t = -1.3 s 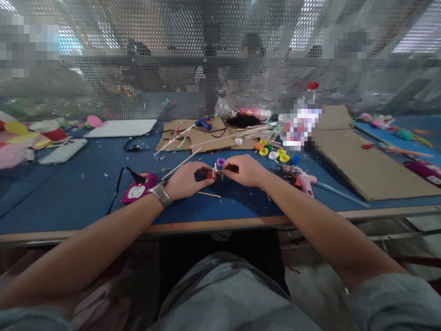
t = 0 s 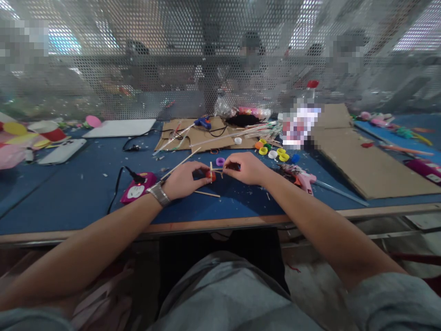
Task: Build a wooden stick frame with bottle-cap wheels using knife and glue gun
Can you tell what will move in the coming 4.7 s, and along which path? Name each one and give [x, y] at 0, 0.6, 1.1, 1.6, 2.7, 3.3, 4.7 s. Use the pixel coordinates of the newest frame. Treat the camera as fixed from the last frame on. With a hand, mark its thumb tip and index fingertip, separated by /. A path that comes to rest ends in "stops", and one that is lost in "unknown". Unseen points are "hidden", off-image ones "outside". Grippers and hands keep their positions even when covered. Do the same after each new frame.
right hand: [223, 171]/[224, 172] [224, 171]/[225, 172] [224, 171]/[225, 172] [224, 172]/[225, 172] [229, 151]/[229, 166] [227, 154]/[230, 166] [222, 176]/[221, 169]

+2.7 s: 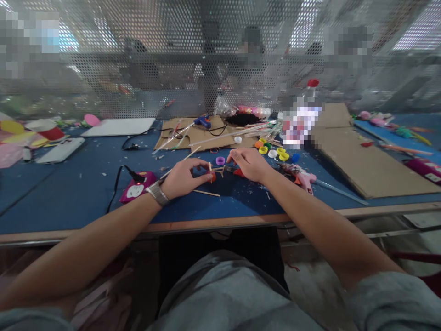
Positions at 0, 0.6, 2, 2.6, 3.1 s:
right hand: [229, 150]/[229, 166] [227, 154]/[230, 166] [222, 175]/[221, 168] unknown

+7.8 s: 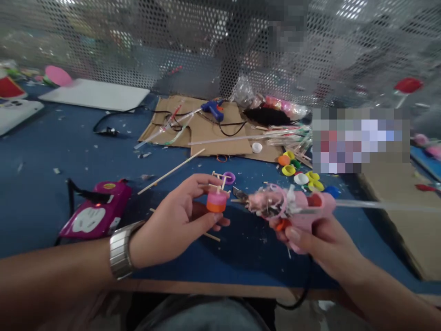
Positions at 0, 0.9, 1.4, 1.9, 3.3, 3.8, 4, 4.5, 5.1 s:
orange and pink bottle-cap wheel with stick axle: [216, 201] [223, 215] [227, 218] [225, 219] [227, 206] [229, 205] [229, 206] [228, 202] [227, 206]
pink hot glue gun: [293, 206] [298, 220] [303, 210] [285, 189] [271, 191] [279, 193] [280, 193] [286, 197] [289, 204]
left hand: [223, 216]/[222, 189] [233, 235]/[231, 197] [234, 238]/[233, 212] [236, 238]/[220, 213] [234, 230]/[224, 203] [237, 230]/[225, 201] [239, 233]/[225, 200] [236, 224]/[225, 195] [238, 230]/[225, 204]
right hand: [281, 227]/[273, 227] [271, 241]/[253, 221] [273, 234]/[262, 215] [240, 213]/[240, 204] [222, 220]/[243, 196] [228, 222]/[249, 191] [228, 222]/[250, 190] [229, 223]/[250, 191] [226, 222]/[238, 199]

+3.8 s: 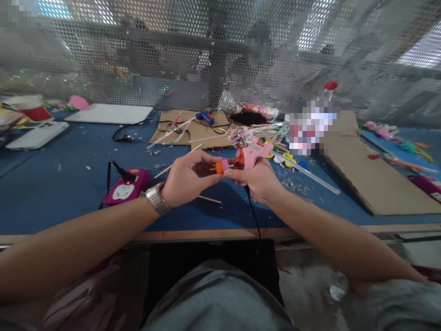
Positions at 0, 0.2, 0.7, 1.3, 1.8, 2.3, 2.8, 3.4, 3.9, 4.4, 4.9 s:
left hand: [229, 179]/[219, 166] [230, 180]/[219, 165] [227, 174]/[219, 164] [227, 170]/[219, 166] [224, 172]/[217, 160] [225, 172]/[217, 161] [224, 177]/[215, 164] [225, 182]/[215, 167] stops
right hand: [222, 173]/[235, 159] [221, 173]/[236, 159] [222, 173]/[235, 158] [220, 174]/[228, 164] [226, 169]/[233, 159] [224, 168]/[232, 159] [222, 171]/[225, 163] [218, 178]/[230, 164] [218, 180]/[232, 163] [219, 179]/[235, 162] [221, 174]/[231, 164]

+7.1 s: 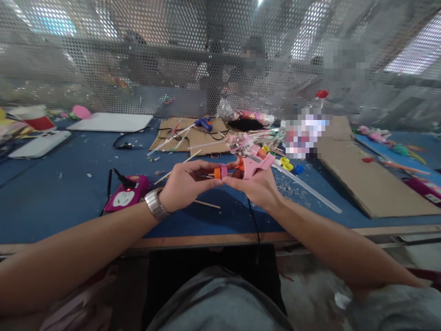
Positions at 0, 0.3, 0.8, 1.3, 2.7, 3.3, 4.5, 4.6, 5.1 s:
orange and pink bottle-cap wheel with stick axle: [220, 173] [220, 172] [220, 171] [224, 167] [204, 150] stops
pink hot glue gun: [254, 161] [255, 163] [255, 162] [260, 161] [247, 167] stops
left hand: [225, 185]/[221, 169] [224, 182]/[221, 169] [223, 181]/[219, 167] [219, 170]/[213, 176] [203, 160]/[199, 164] stops
right hand: [219, 180]/[231, 169] [220, 181]/[226, 171] [223, 179]/[226, 171] [226, 174]/[229, 166] [225, 181]/[233, 187] [226, 179]/[232, 189] [224, 180]/[237, 189] stops

